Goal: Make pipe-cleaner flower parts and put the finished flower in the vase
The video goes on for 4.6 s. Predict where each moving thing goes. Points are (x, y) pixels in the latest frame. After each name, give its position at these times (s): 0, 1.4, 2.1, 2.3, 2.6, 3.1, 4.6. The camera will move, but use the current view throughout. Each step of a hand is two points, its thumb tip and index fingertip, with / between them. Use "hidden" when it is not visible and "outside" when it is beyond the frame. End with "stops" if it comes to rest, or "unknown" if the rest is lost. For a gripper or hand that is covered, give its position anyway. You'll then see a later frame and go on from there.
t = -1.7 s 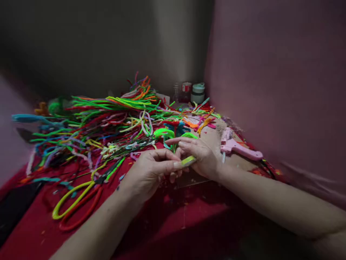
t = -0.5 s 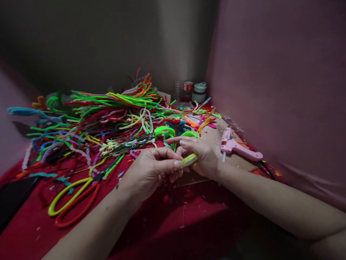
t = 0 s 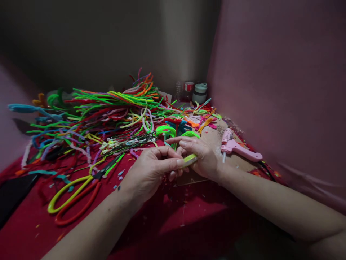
yellow tape roll: (189, 160) (186, 164) (183, 168) (181, 168) (183, 166) hidden (190, 165)
pipe-cleaner flower bouquet: (176, 130) (176, 130) (177, 131) (176, 130) (177, 130) (176, 131) (175, 119)
left hand: (186, 162)/(181, 166) (183, 160)/(185, 164) (187, 154)/(179, 164) (177, 150)/(171, 164) (177, 154)/(176, 154) (180, 156)/(174, 166) (173, 146)/(169, 150)
right hand: (180, 144)/(168, 144) (175, 145)/(172, 153) (176, 144)/(164, 151) (176, 146)/(163, 144) (177, 144)/(165, 144) (178, 146)/(170, 139) (183, 151)/(177, 145)

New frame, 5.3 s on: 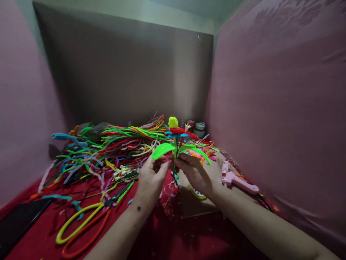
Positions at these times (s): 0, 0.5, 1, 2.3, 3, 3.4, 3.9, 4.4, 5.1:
pipe-cleaner flower bouquet: (177, 142) (173, 148) (169, 151) (166, 152) (169, 154) (173, 153) (179, 163) (187, 156) (179, 160)
left hand: (172, 161)/(168, 161) (169, 159)/(169, 154) (171, 163)/(169, 160) (175, 161)/(170, 161) (180, 165)/(175, 161) (180, 163)/(176, 161) (179, 177)/(183, 184) (184, 179)/(194, 177) (179, 160)/(178, 156)
right hand: (174, 160)/(175, 168) (177, 172)/(178, 176) (175, 175)/(177, 180) (174, 171)/(177, 171) (175, 170)/(176, 173) (179, 164)/(177, 169) (177, 169)/(179, 175) unknown

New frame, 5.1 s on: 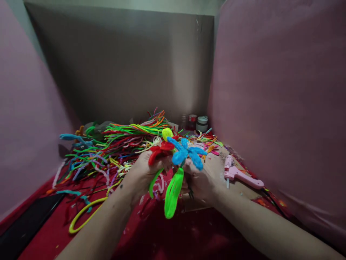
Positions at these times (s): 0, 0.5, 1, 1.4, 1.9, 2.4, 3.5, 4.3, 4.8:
pipe-cleaner flower bouquet: (176, 157) (173, 153) (179, 150) (178, 149) (180, 154) (177, 162) (174, 166) (175, 151) (173, 156)
left hand: (175, 157)/(175, 153) (175, 158)/(172, 165) (174, 155)/(173, 158) (177, 157)/(173, 160) (175, 162)/(169, 163) (158, 154)/(159, 160) (171, 161)/(165, 163) (172, 159)/(167, 158) unknown
right hand: (180, 163)/(180, 172) (175, 167)/(180, 176) (185, 156)/(184, 169) (184, 156)/(186, 171) (190, 157)/(191, 172) (186, 161)/(189, 172) (183, 168)/(187, 175) (184, 164)/(185, 175) (178, 170)/(173, 176)

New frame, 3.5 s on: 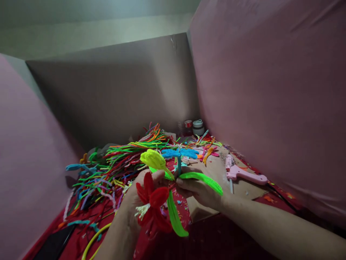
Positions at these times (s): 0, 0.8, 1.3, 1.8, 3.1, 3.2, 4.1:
pipe-cleaner flower bouquet: (169, 179) (169, 163) (168, 170) (166, 166) (173, 152) (168, 152) (179, 162)
left hand: (166, 175)/(161, 178) (168, 172)/(164, 172) unknown
right hand: (176, 180)/(184, 185) (178, 176)/(181, 186) (174, 183)/(171, 189) (173, 179)/(171, 182) (178, 171)/(182, 172) (184, 161)/(183, 161) (178, 166)/(177, 166)

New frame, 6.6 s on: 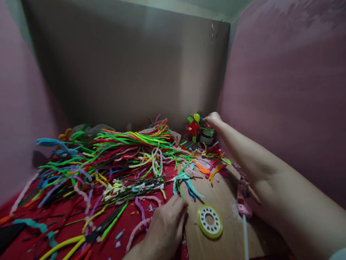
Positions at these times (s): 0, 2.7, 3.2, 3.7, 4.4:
pipe-cleaner flower bouquet: (197, 127) hidden (203, 122) stops
left hand: (182, 210)/(188, 213) (182, 213)/(187, 219) (185, 210)/(188, 213) (174, 191)/(175, 190) (172, 188)/(170, 184)

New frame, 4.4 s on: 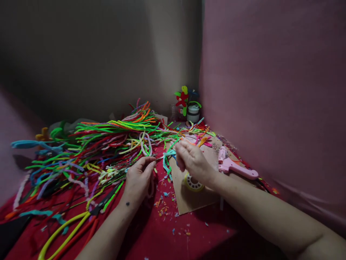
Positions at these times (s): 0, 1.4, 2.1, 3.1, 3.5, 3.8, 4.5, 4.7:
pale pink pipe cleaner: (151, 191) (151, 191) (144, 199) (166, 152) (168, 137) (145, 150) (60, 161) (71, 159)
left hand: (158, 163)/(157, 161) (124, 158)/(122, 156) (134, 173)/(136, 172) (131, 168)/(131, 171) (144, 180)/(147, 167) (141, 167)/(145, 166) (26, 164)/(19, 162) (44, 164)/(41, 163)
right hand: (176, 145)/(180, 159) (153, 174)/(153, 182) (152, 198)/(147, 201) (193, 126)/(186, 132) (192, 127)/(193, 137) (167, 154)/(166, 163) (167, 144)/(169, 152) (166, 150)/(168, 159)

